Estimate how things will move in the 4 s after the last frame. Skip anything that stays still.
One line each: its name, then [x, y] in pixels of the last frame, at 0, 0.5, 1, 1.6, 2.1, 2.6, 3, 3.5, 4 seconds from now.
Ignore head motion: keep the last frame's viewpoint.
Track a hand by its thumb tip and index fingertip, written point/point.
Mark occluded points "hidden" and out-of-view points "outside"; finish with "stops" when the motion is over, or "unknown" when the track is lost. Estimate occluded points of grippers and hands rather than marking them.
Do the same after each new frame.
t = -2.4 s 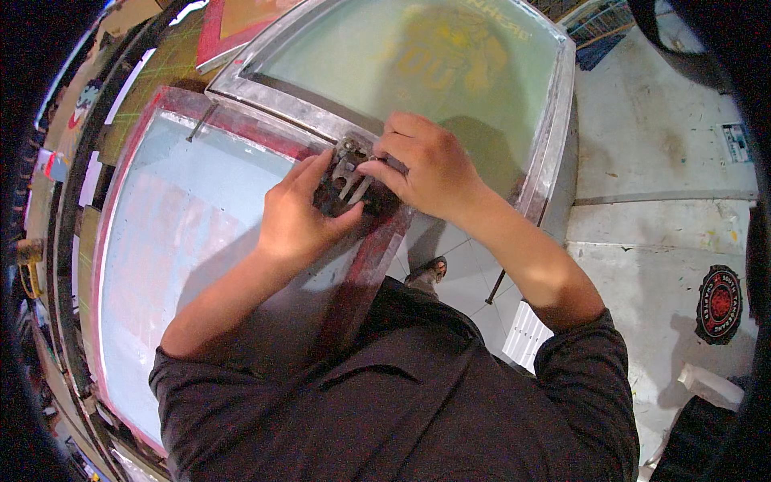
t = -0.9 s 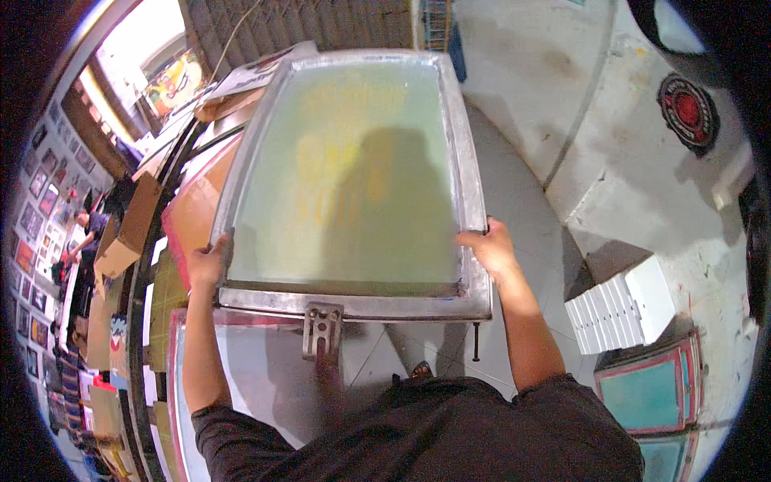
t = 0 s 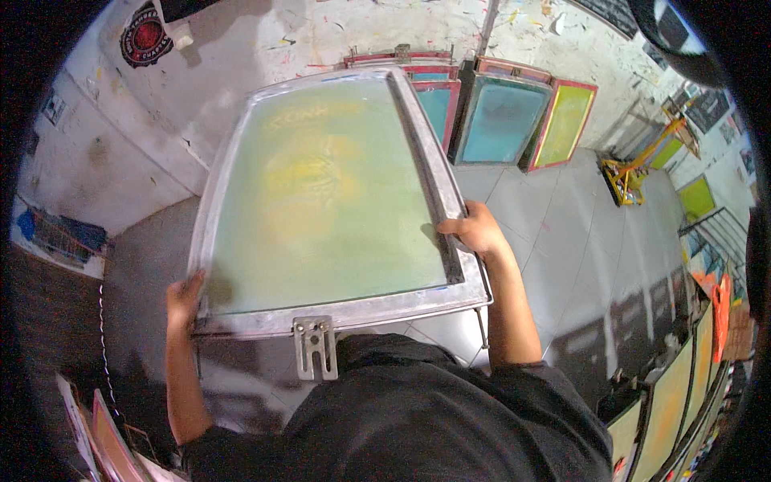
aluminium screen-printing frame with green mesh: [325, 193] [350, 174] [317, 191] [290, 163] [295, 169] [280, 161] [281, 162] [276, 154] [271, 153]
left hand: [202, 275]/[201, 288] [261, 274]/[259, 296] [244, 303]/[242, 322] [226, 230]/[223, 251] [222, 233]/[221, 245] [290, 242]/[295, 243] [286, 218]/[302, 217] [302, 222]/[314, 218] [303, 219]/[312, 214]
right hand: [440, 227]/[445, 216] [459, 190]/[457, 184] [419, 185]/[418, 180] [387, 161]/[390, 159] [384, 149]/[385, 147] [371, 147]/[375, 150] [373, 152]/[374, 155] [365, 138]/[367, 127] [297, 210]/[290, 208]

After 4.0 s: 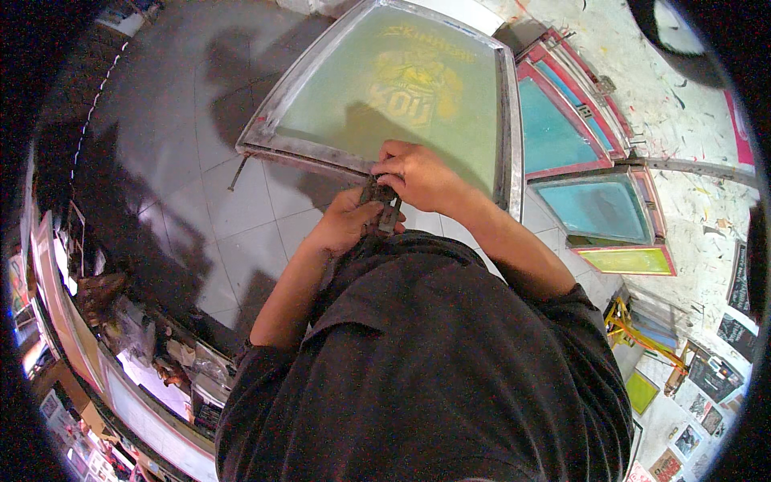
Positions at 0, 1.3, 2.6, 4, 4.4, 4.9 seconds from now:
aluminium screen-printing frame with green mesh: [407, 87] [399, 90] [407, 81] [569, 464] outside outside
left hand: [381, 203]/[394, 201] [383, 206]/[395, 203] [373, 205]/[386, 210] [521, 421]/[524, 414] [537, 462]/[531, 464] [511, 477]/[505, 479]
right hand: [382, 183]/[376, 173] [377, 186]/[377, 176] [489, 171]/[505, 183] [506, 474]/[496, 472] outside outside

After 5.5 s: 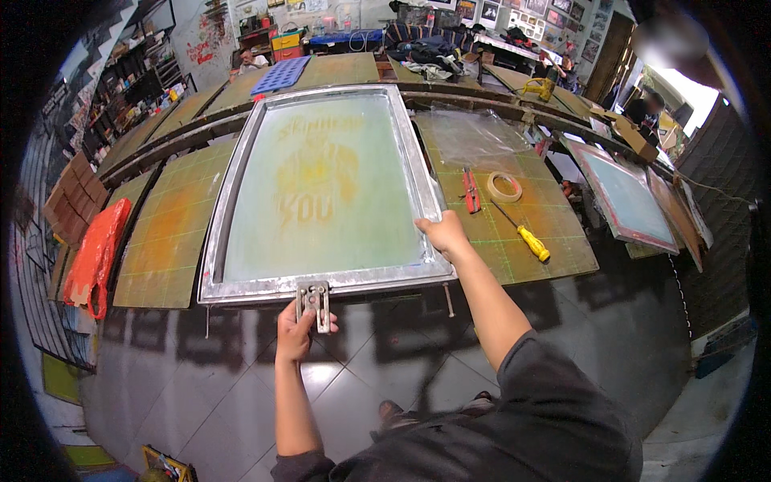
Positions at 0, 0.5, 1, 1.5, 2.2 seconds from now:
aluminium screen-printing frame with green mesh: [319, 183] [333, 187] [335, 176] stops
left hand: [312, 308]/[319, 298] [299, 302]/[303, 293] [293, 342]/[312, 334] [502, 355]/[501, 356] [577, 276]/[576, 239]
right hand: [418, 223]/[430, 220] [404, 221]/[425, 224] [555, 314]/[559, 305] [612, 391]/[609, 389] [619, 284]/[623, 272]

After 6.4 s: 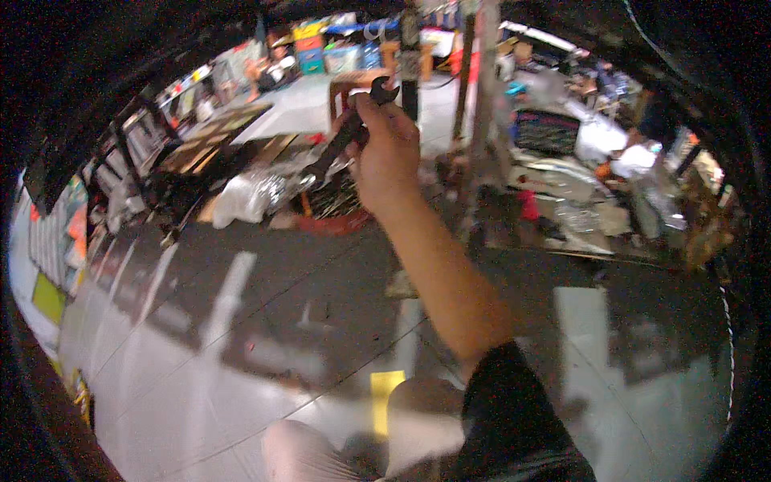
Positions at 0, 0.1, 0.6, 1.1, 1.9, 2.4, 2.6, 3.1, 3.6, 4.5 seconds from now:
aluminium screen-printing frame with green mesh: hidden hidden [118, 94] [118, 94] [118, 94] [115, 100] [125, 101] [91, 99] [82, 145] [73, 147]
dark open-ended wrench: [347, 130] [379, 87] hidden hidden hidden hidden hidden [150, 21] [123, 83] [62, 150]
right hand: [362, 95]/[352, 108] [391, 43]/[378, 57] unknown

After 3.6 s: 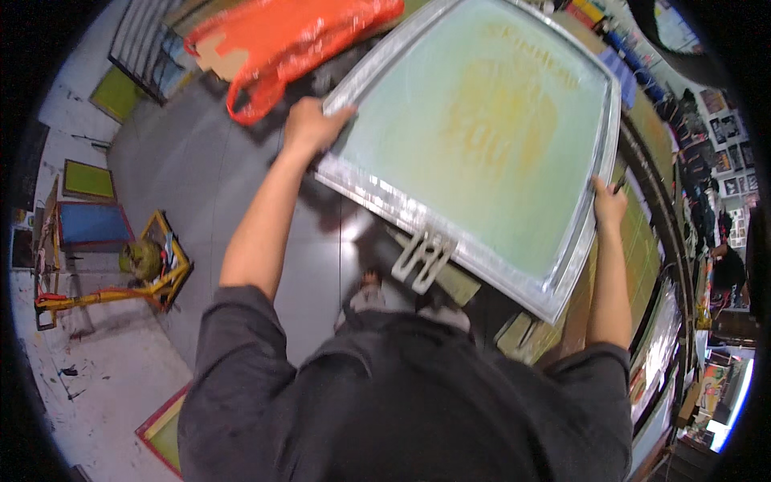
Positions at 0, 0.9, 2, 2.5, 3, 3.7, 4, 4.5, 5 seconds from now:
dark open-ended wrench: [617, 187] [536, 235] [500, 235] [487, 275] [480, 223] [465, 208] [466, 214] [473, 228] [471, 262]
left hand: [354, 113]/[328, 114] [388, 227]/[373, 230] [467, 273]/[472, 267] [435, 273]/[429, 264] [436, 259]/[408, 217] [435, 257]/[410, 226] [430, 266]/[409, 231] [431, 262]/[408, 230] [433, 257]/[407, 226]
right hand: [594, 177]/[605, 198] [529, 241]/[531, 231] [518, 212]/[504, 204] [487, 289]/[479, 266] [481, 230]/[471, 221] [467, 215]/[452, 212] [464, 226]/[453, 220] [470, 236]/[460, 226] [466, 267]/[463, 250]

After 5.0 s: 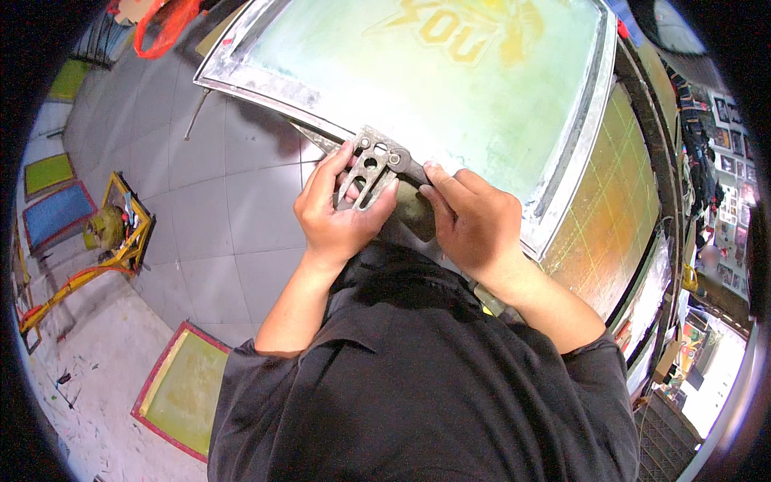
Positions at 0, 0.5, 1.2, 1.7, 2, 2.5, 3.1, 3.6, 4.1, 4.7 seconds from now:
dark open-ended wrench: [440, 188] [448, 136] [440, 190] [441, 190] [467, 117] [418, 107] [438, 179] [455, 117] [422, 102] [410, 104]
right hand: [434, 195]/[429, 173] [446, 147]/[433, 138] [438, 198]/[434, 168] [439, 192]/[430, 167] [454, 133]/[442, 114] [416, 137]/[405, 127] [419, 181]/[426, 162] [437, 134]/[436, 120] [418, 130]/[405, 123] [412, 132]/[397, 125]

